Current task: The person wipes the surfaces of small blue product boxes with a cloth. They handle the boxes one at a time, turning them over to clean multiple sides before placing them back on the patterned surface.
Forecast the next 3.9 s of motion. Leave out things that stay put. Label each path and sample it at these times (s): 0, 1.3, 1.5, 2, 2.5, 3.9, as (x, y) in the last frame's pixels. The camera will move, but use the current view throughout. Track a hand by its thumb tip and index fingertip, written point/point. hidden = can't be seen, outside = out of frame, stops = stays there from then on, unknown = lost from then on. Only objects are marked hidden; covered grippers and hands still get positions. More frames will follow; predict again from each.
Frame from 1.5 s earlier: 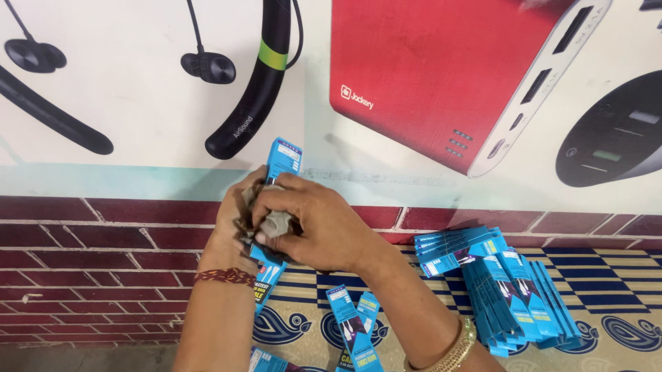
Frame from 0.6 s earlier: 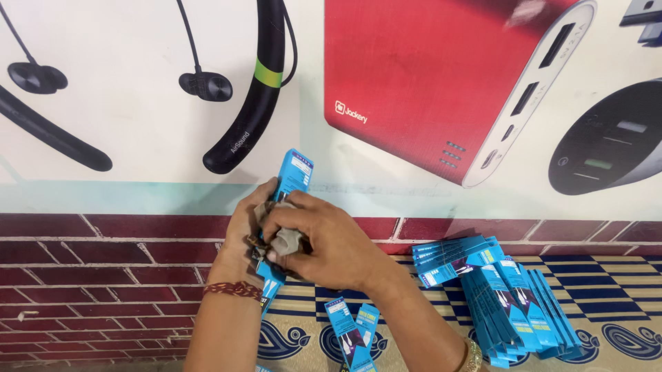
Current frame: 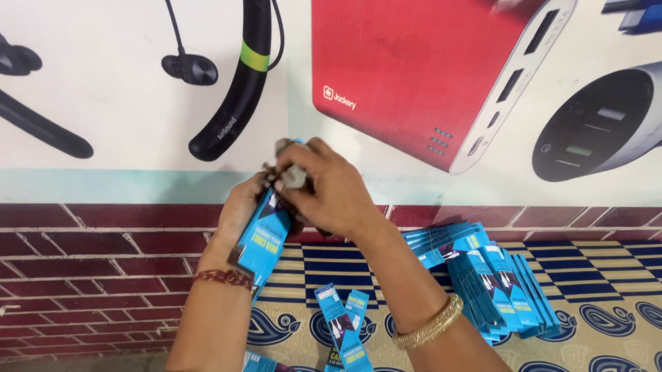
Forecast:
crumpled gray-brown cloth: (292, 181) (294, 190) (269, 227) (278, 191) (278, 189) (301, 158)
small blue cable box: (271, 219) (267, 208) (262, 198) (266, 224) (261, 206) (270, 211)
left hand: (268, 170)/(286, 174) (260, 166)/(280, 175) (253, 163)/(274, 172) (262, 172)/(283, 179) (250, 168)/(271, 167) (272, 175)/(283, 179)
right hand: (283, 192)/(285, 172) (281, 206)/(278, 178) (272, 252)/(261, 223) (272, 211)/(271, 185) (266, 200)/(269, 177) (286, 168)/(295, 149)

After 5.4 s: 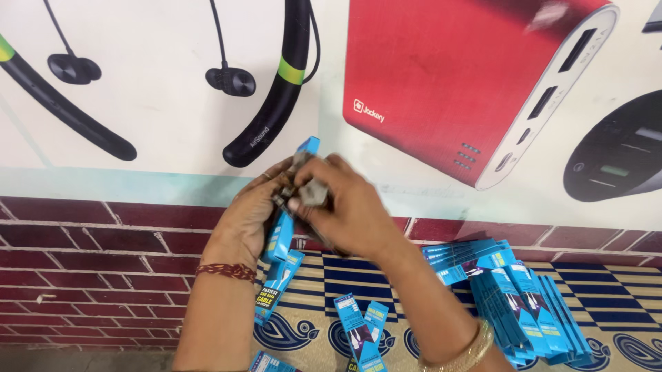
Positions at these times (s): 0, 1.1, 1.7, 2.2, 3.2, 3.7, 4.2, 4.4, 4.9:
crumpled gray-brown cloth: (307, 193) (317, 165) (310, 182) (298, 206) (288, 214) (292, 223) (325, 218) (322, 212) (302, 238)
small blue cable box: (290, 205) (291, 212) (288, 212) (283, 204) (278, 208) (270, 211) (266, 218) (269, 213) (250, 213)
left hand: (287, 169)/(296, 160) (283, 166)/(300, 174) (279, 164)/(294, 168) (267, 172)/(284, 174) (261, 184)/(274, 169) (255, 183)/(270, 192) (235, 194)/(256, 189) (244, 190)/(259, 188) (227, 176)/(247, 188)
right hand: (294, 207)/(303, 184) (305, 177)/(312, 161) (296, 189)/(302, 173) (278, 220)/(284, 203) (280, 227)/(286, 204) (279, 243)/(287, 218) (307, 235)/(319, 212) (301, 224)/(310, 208) (284, 264)/(290, 237)

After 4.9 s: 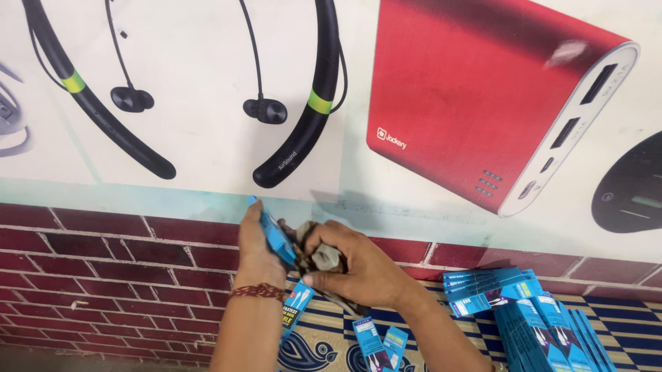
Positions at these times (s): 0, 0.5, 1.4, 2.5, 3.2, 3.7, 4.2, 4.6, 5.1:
crumpled gray-brown cloth: (323, 258) (337, 196) (356, 242) (345, 259) (347, 261) (345, 261) (343, 260) (347, 258) (355, 258)
small blue cable box: (274, 232) (309, 254) (302, 274) (302, 289) (299, 287) (298, 287) (331, 309) (331, 309) (331, 296)
small blue cable box: (294, 308) (294, 308) (294, 308) (294, 308) hidden hidden (299, 284) (299, 284) (296, 292)
left hand: (255, 197)/(272, 209) (307, 201)/(327, 205) (296, 250)/(267, 239) (280, 296)/(274, 290) (296, 305)/(283, 296) (296, 304)/(282, 300) (302, 307)/(296, 285) (304, 310)/(291, 282) (334, 314)/(323, 288)
right hand: (305, 282)/(311, 256) (326, 204)/(329, 182) (344, 246)/(350, 234) (332, 259)/(336, 247) (334, 260)/(337, 248) (331, 263)/(335, 253) (331, 263)/(335, 251) (334, 260)/(338, 248) (343, 259)/(348, 246)

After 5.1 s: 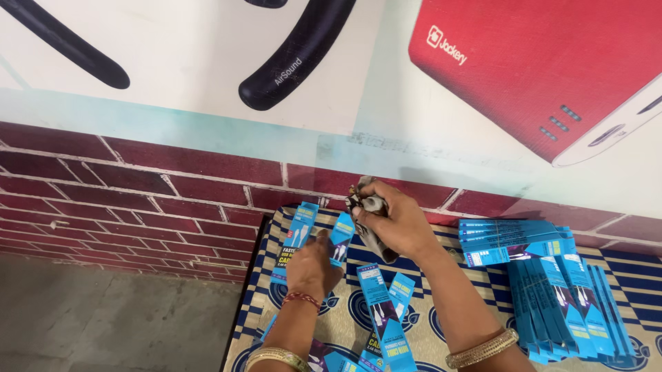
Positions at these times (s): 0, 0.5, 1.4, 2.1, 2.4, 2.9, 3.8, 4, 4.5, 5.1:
crumpled gray-brown cloth: (369, 212) (372, 212) (374, 167) (340, 168) (373, 160) (365, 181) (422, 108) (362, 166) (376, 152) (369, 169)
small blue cable box: (336, 251) (328, 266) stops
small blue cable box: (295, 242) (296, 232) (349, 216) (340, 136) (376, 160) (355, 145) (382, 156) (367, 141) (370, 162) (368, 157)
left hand: (337, 269)/(326, 239) (298, 258)/(294, 225) (349, 189)/(358, 185) (326, 137)/(353, 128) (347, 159)/(372, 151) (329, 153)/(356, 147) (358, 141)/(379, 152) (337, 143)/(369, 137) (342, 156)/(368, 146) (336, 151)/(357, 153)
right hand: (355, 212)/(362, 196) (356, 213)/(361, 200) (364, 181)/(372, 156) (331, 188)/(346, 147) (378, 150)/(388, 115) (346, 206)/(366, 151) (414, 133)/(431, 82) (370, 199)/(377, 151) (381, 185)/(395, 133) (374, 199)/(385, 149)

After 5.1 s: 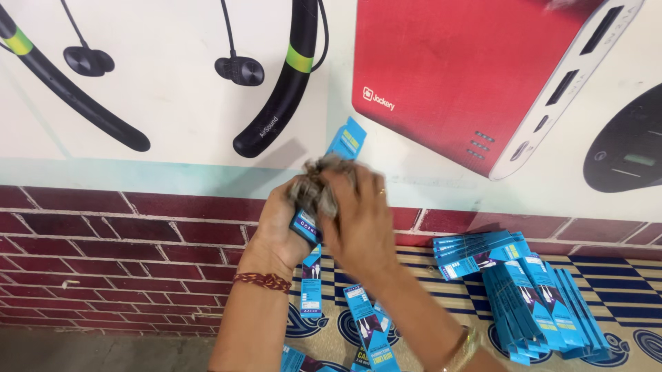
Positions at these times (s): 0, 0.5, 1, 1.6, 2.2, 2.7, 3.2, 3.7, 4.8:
crumpled gray-brown cloth: (321, 186) (332, 178) (354, 157) (339, 186) (344, 159) (325, 188) (326, 191) (357, 201) (347, 220)
small blue cable box: (328, 180) (333, 187) (327, 207) (318, 200) (330, 203) (324, 197) (321, 210) (305, 238) (312, 269)
left hand: (304, 178)/(319, 177) (313, 179)/(333, 178) (327, 187)/(342, 179) (321, 193)/(330, 180) (318, 169)/(338, 176) (306, 173)/(325, 172) (302, 169)/(334, 177) (310, 224)/(300, 221) (307, 260)/(298, 252)
right hand: (329, 207)/(329, 170) (338, 198)/(337, 162) (355, 180)/(352, 152) (343, 206)/(341, 181) (340, 179)/(339, 150) (327, 205)/(323, 173) (327, 212)/(320, 182) (356, 201)/(359, 186) (346, 221)/(347, 206)

